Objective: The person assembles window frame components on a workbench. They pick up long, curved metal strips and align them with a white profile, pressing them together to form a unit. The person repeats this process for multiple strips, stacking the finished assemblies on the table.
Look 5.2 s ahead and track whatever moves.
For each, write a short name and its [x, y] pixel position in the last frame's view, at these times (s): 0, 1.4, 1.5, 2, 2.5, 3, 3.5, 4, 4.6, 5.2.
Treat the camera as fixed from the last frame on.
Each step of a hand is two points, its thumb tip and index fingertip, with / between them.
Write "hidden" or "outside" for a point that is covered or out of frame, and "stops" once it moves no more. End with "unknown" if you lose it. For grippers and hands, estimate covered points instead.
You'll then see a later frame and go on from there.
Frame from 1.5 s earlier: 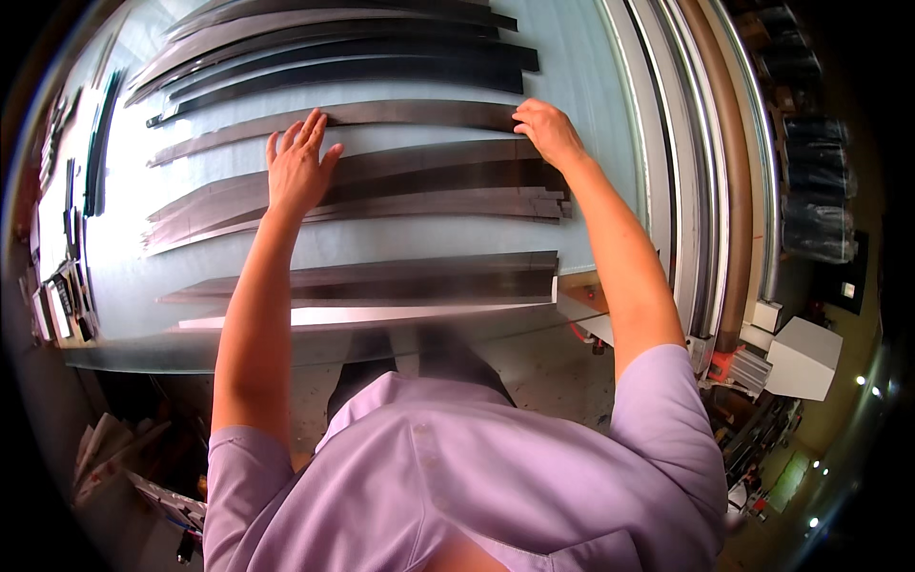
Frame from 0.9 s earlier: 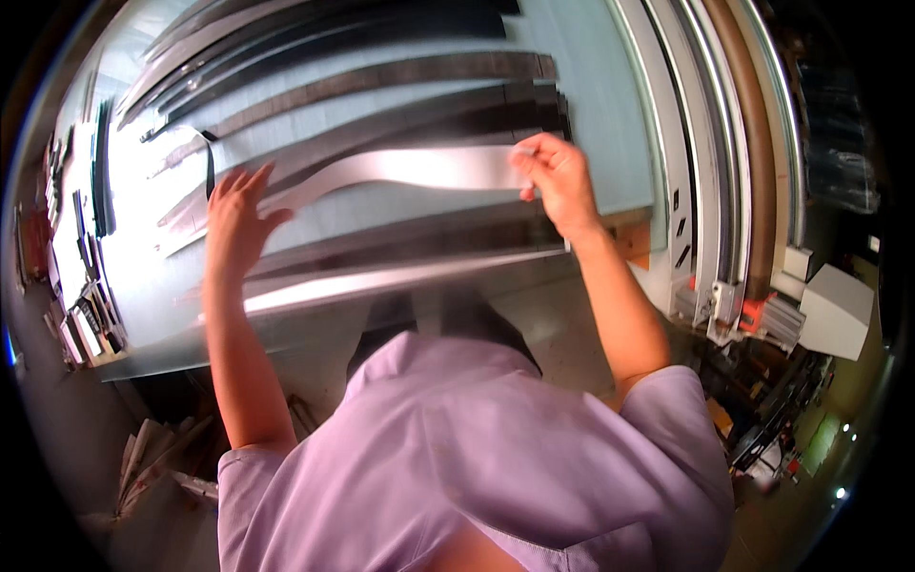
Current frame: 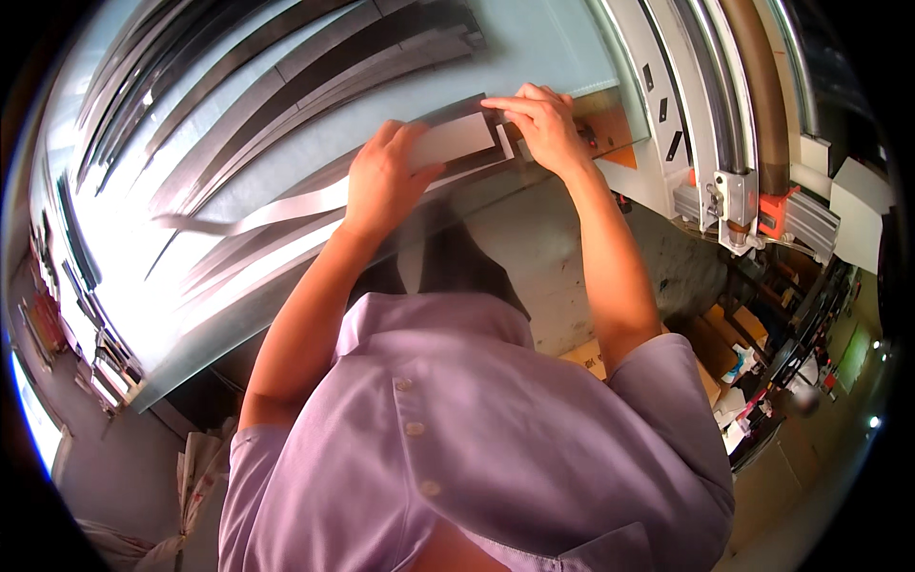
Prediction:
long white-faced strip: [336, 196] [364, 178] [347, 188] [322, 202] [324, 202] [297, 232] [265, 252] [257, 258] [279, 243] [313, 222]
left hand: [432, 167]/[423, 130] [370, 189]/[344, 176] [317, 213]/[296, 214] [276, 231]/[264, 245] [280, 231]/[265, 245] [291, 243]/[275, 250] [206, 296]/[201, 305] [208, 298]/[202, 306] [200, 299]/[185, 309] [252, 220]/[226, 205]
right hand: [506, 115]/[490, 105] [494, 130]/[486, 106] [495, 130]/[486, 105] [504, 129]/[495, 101] [508, 128]/[497, 99] [362, 163]/[362, 113] [363, 162]/[365, 111] [364, 162]/[366, 109] [368, 161]/[372, 110] [355, 156]/[344, 120]

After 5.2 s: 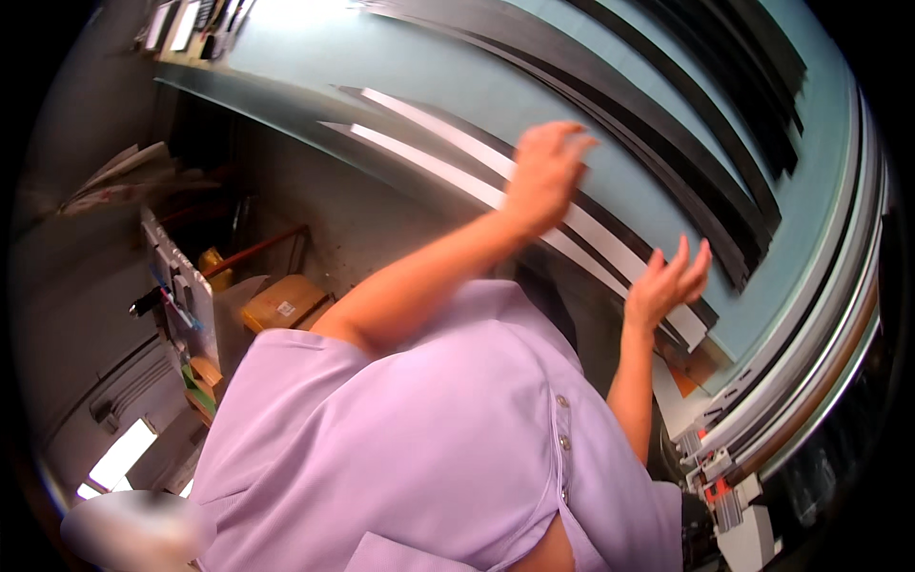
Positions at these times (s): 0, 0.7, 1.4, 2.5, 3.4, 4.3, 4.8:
long white-faced strip: [575, 217] [541, 191] [516, 175] [535, 188] [520, 179] [518, 180] [508, 174]
left hand: [574, 166]/[586, 136] [445, 85]/[412, 52] [371, 103]/[357, 90] [344, 79]/[340, 69] [367, 108]/[362, 104] [384, 154]/[379, 147] [375, 122]/[367, 119]
right hand: [657, 245]/[684, 230] [632, 209]/[670, 198] [635, 211]/[669, 199] [631, 207]/[664, 196] [633, 210]/[665, 199] [636, 214]/[665, 201] [638, 217]/[667, 202]

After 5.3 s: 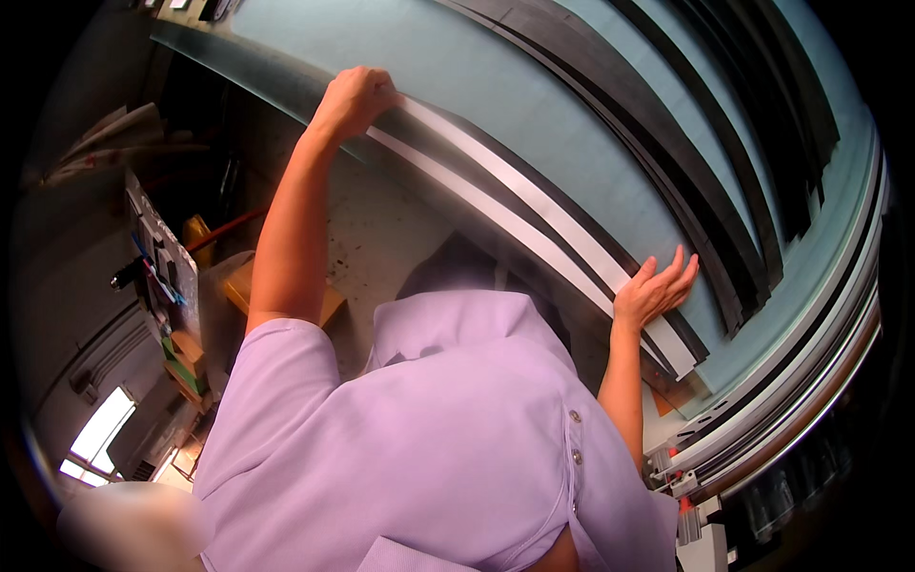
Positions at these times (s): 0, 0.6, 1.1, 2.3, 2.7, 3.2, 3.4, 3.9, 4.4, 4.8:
long white-faced strip: [536, 199] [537, 201] [544, 207] [528, 193] [527, 190] [546, 203] [552, 215] [596, 254] [582, 238] [550, 222]
dark tapered strip: [543, 184] [543, 184] [543, 184] [543, 184] [543, 184] [543, 184] [543, 184] [543, 184] [571, 191] [561, 198]
left hand: [398, 98]/[385, 96] [399, 96]/[385, 93] [390, 93]/[364, 76] [367, 40]/[331, 24] [366, 90]/[372, 72] [488, 69]/[450, 22] [425, 42]/[384, 6] [431, 61]/[411, 23] [518, 205]/[551, 174] [531, 246]/[565, 208]

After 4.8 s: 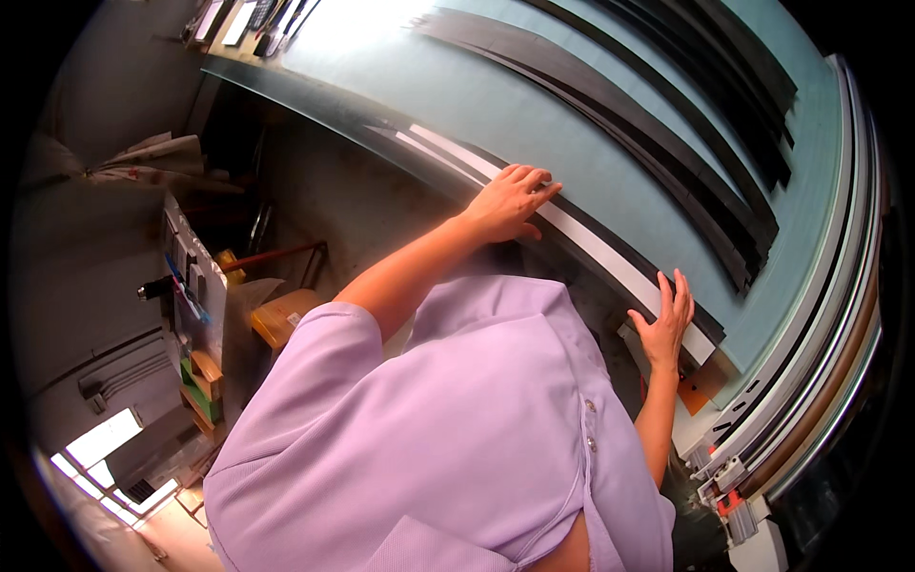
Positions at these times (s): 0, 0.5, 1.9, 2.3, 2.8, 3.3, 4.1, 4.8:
long white-faced strip: [553, 216] [560, 225] [703, 347] stops
dark tapered strip: [563, 204] [569, 215] [625, 253] hidden hidden hidden hidden hidden
dark tapered strip: hidden hidden [593, 177] [527, 240] [547, 211] stops
long white-faced strip: hidden hidden [683, 106] [683, 106] [674, 100] [677, 106] [726, 133] [634, 244]
left hand: [536, 227]/[559, 186] [536, 223]/[556, 190] [585, 147]/[609, 141] [538, 218]/[565, 198] [631, 98]/[639, 73] [628, 96]/[638, 74] [618, 54]/[615, 54] [647, 309]/[675, 289]
right hand: [637, 311]/[663, 273] [639, 311]/[659, 274] [744, 289]/[746, 285] [722, 306]/[724, 302] [753, 225]/[757, 221] [755, 222]/[757, 228] [819, 247]/[815, 244] [688, 320]/[682, 317]

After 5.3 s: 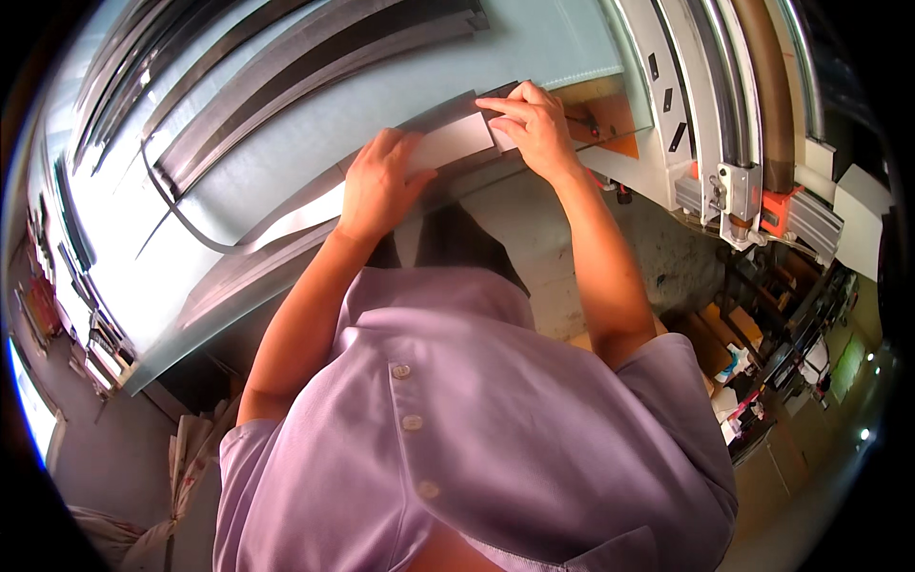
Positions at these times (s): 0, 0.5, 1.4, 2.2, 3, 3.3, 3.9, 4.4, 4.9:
long white-faced strip: [329, 204] [331, 202] [372, 180] [329, 209] [281, 238] [261, 249] [260, 249] [253, 253] [278, 240]
left hand: [427, 174]/[419, 137] [427, 173]/[420, 135] [362, 185]/[339, 180] [284, 241]/[270, 250] [253, 270]/[237, 267] [199, 300]/[196, 306] [201, 296]/[196, 303] [184, 310]/[173, 315] [214, 242]/[178, 238]
right hand: [494, 123]/[482, 106] [488, 130]/[482, 105] [490, 131]/[484, 104] [499, 132]/[492, 100] [399, 184]/[414, 174] [417, 170]/[433, 162] [426, 164]/[441, 161] [418, 172]/[432, 166] [279, 210]/[270, 162]

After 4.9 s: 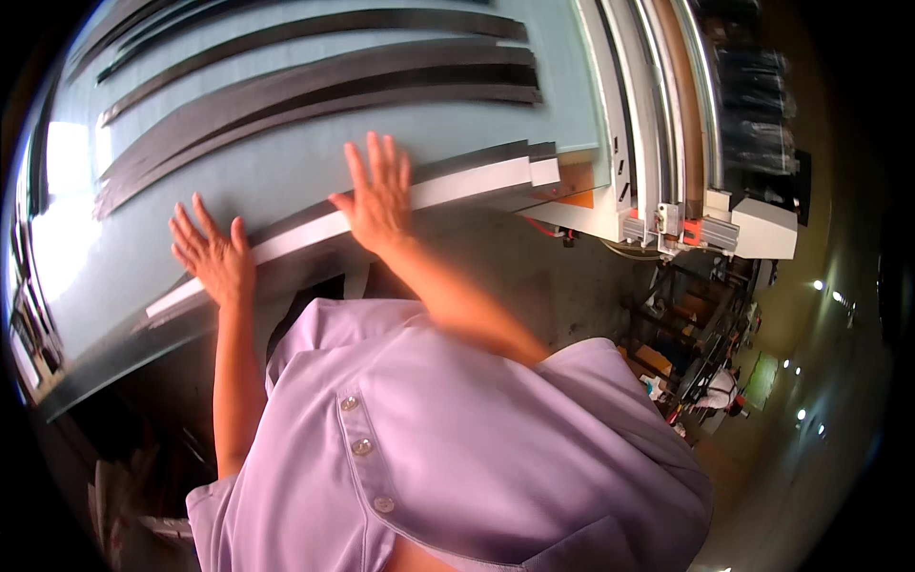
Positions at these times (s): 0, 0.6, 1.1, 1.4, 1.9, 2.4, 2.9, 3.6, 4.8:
dark tapered strip: [322, 210] [322, 210] [322, 210] [347, 170] [345, 178] [365, 163] stops
long white-faced strip: [329, 226] [373, 215] [398, 194] [394, 191] [381, 200] [371, 182] stops
left hand: [234, 217]/[195, 195] [195, 238]/[158, 225] [207, 244]/[180, 222] [263, 252]/[249, 217] [280, 260]/[267, 222] [272, 227]/[264, 182] [276, 129]/[273, 95] [260, 125]/[257, 97] [281, 124]/[275, 105]
right hand: [332, 198]/[353, 145] [478, 151]/[513, 124] [511, 147]/[548, 133] [503, 155]/[544, 145] [467, 207]/[463, 147] [459, 176]/[453, 128] [446, 93]/[453, 91] [451, 89]/[457, 82] [506, 90]/[509, 81]

